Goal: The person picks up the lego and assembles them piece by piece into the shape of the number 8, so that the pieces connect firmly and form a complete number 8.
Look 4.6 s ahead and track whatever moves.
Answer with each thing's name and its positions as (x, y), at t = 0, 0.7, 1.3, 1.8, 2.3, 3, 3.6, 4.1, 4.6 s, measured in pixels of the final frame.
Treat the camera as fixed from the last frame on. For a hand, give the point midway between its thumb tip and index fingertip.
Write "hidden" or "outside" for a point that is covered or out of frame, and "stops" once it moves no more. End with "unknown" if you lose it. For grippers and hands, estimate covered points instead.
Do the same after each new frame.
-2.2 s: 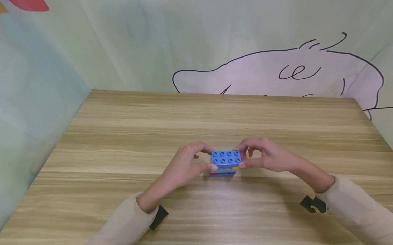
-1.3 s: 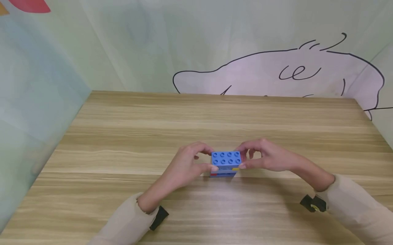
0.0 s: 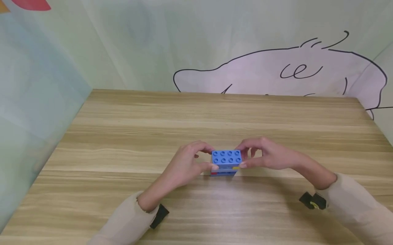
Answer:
multicolored lego figure eight: (226, 163) (226, 163) (226, 162) (226, 163) (226, 163) (225, 158) (224, 153) (223, 149) hidden
left hand: (209, 159) (208, 159) (209, 158) (209, 158) (207, 159) (207, 153) (205, 144) (205, 139) unknown
right hand: (229, 160) (231, 158) (231, 158) (232, 159) (232, 160) (231, 156) (228, 145) (226, 138) unknown

